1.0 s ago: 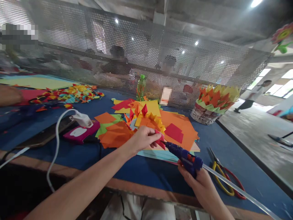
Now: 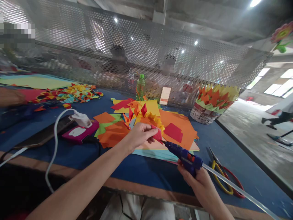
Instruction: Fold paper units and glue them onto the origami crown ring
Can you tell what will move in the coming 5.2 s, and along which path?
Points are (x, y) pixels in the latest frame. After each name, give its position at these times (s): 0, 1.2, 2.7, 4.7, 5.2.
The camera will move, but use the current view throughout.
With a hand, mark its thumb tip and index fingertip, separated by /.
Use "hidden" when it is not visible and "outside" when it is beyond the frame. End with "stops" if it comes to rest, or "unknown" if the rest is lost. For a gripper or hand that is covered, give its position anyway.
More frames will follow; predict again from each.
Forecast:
blue hot glue gun: (187, 158) (187, 158) (187, 160) (247, 175) (263, 168)
right hand: (179, 165)/(177, 167) (179, 166)/(178, 170) (179, 169)/(177, 165) (234, 182)/(228, 174) (263, 172)/(263, 166)

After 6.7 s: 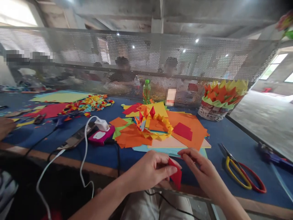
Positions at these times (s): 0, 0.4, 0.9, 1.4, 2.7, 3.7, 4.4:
red folded paper unit: (175, 174) (157, 159) (139, 150) (147, 148) (161, 164) (163, 162) (165, 163)
yellow origami crown ring with red and orange spikes: (154, 125) (154, 125) (152, 128) (158, 155) (160, 155) (161, 151) (162, 155)
left hand: (178, 168)/(180, 173) (159, 155)/(161, 158) (139, 147)/(144, 147) (144, 145)/(149, 144) (162, 165)/(168, 166) (163, 160)/(158, 167) (168, 162)/(156, 168)
right hand: (184, 156)/(179, 156) (165, 139)/(163, 134) (158, 139)/(160, 137) (168, 176)/(165, 175) (171, 183)/(167, 183) (169, 173)/(170, 175) (168, 173)/(174, 176)

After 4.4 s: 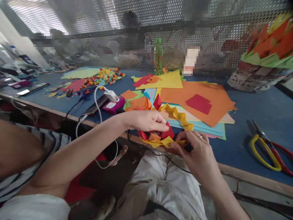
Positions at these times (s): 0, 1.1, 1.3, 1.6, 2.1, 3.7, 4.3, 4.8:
red folded paper unit: (168, 132) (169, 134) (169, 133) (170, 134) (169, 133) (169, 144) (172, 136) (169, 133)
yellow origami crown ring with red and orange spikes: (165, 124) (164, 124) (164, 124) (164, 125) (165, 125) (161, 127) (159, 123) (155, 121)
left hand: (172, 131)/(158, 135) (172, 133)/(156, 134) (172, 134)/(157, 136) (172, 139)/(164, 144) (168, 144)/(172, 141) (146, 211)/(148, 212) (159, 153)/(162, 147) (158, 143)/(158, 137)
right hand: (172, 141)/(178, 144) (171, 142)/(177, 142) (171, 141)/(175, 138) (170, 142)/(173, 142) (170, 143)/(173, 144) (169, 148)/(169, 145) (165, 141)/(170, 144) (163, 141)/(170, 145)

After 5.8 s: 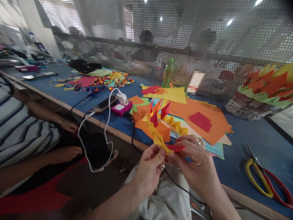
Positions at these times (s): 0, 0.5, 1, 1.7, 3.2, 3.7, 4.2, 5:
red folded paper unit: (176, 148) (175, 145) (173, 151) (174, 145) (180, 132) (180, 131) (180, 137) (184, 133)
yellow origami crown ring with red and orange spikes: (166, 130) (165, 129) (165, 129) (165, 129) (164, 126) (165, 126) (166, 126) (169, 125)
left hand: (169, 150)/(165, 149) (167, 150)/(164, 149) (167, 151)/(162, 149) (167, 149)/(163, 152) (169, 148)/(168, 149) (170, 146)/(168, 150) (172, 150)/(170, 151) (169, 155)/(169, 166)
right hand: (171, 150)/(170, 154) (169, 149)/(171, 150) (168, 149)/(168, 155) (168, 149)/(171, 153) (170, 142)/(173, 148) (171, 141)/(174, 147) (172, 144)/(173, 145) (177, 140)/(177, 142)

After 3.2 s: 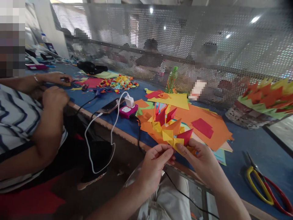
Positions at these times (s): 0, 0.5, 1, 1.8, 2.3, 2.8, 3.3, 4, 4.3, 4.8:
red folded paper unit: (185, 136) (185, 136) (186, 141) (190, 137) (182, 136) (186, 133) (185, 134) (185, 135) (181, 143) (174, 147)
yellow origami crown ring with red and orange spikes: (171, 130) (171, 130) (172, 130) (176, 129) (172, 132) (173, 130) (174, 130) (175, 131) (172, 134) (169, 138)
left hand: (177, 150)/(174, 152) (177, 149)/(174, 153) (179, 152)/(177, 154) (177, 157)/(177, 167) (177, 130)/(177, 131) (178, 132)/(178, 132) (177, 132)/(177, 131) (177, 132)/(177, 132) (174, 146)/(176, 134) (165, 151)/(172, 141)
right hand: (177, 145)/(178, 151) (178, 144)/(179, 150) (179, 147)/(178, 149) (183, 143)/(182, 146) (182, 143)/(186, 150) (186, 139)/(194, 149) (184, 140)/(186, 142) (186, 136)/(185, 139) (180, 144)/(182, 150) (177, 150)/(177, 157)

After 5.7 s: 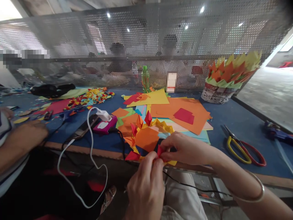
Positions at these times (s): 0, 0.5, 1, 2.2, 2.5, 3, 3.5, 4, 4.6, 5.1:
red folded paper unit: (160, 151) (160, 152) (161, 150) (160, 149) (159, 149) (160, 147) (163, 134) (170, 141) (179, 135) (186, 144)
yellow origami crown ring with red and orange spikes: (153, 141) (154, 141) (154, 141) (154, 140) (154, 140) (153, 140) (156, 139) (163, 143) stops
left hand: (157, 163)/(162, 160) (156, 162)/(162, 162) (155, 163)/(162, 163) (154, 163)/(163, 165) (154, 165)/(162, 165) (154, 164)/(162, 165) (159, 164)/(165, 156) (168, 141)/(168, 122) (185, 135)/(184, 137) (193, 147)/(196, 151)
right hand: (163, 156)/(165, 161) (163, 154)/(164, 158) (165, 150)/(164, 155) (163, 146)/(165, 150) (162, 144)/(165, 149) (162, 140)/(164, 143) (166, 135)/(162, 136) (175, 142)/(167, 124) (187, 143)/(179, 148) (190, 153)/(189, 157)

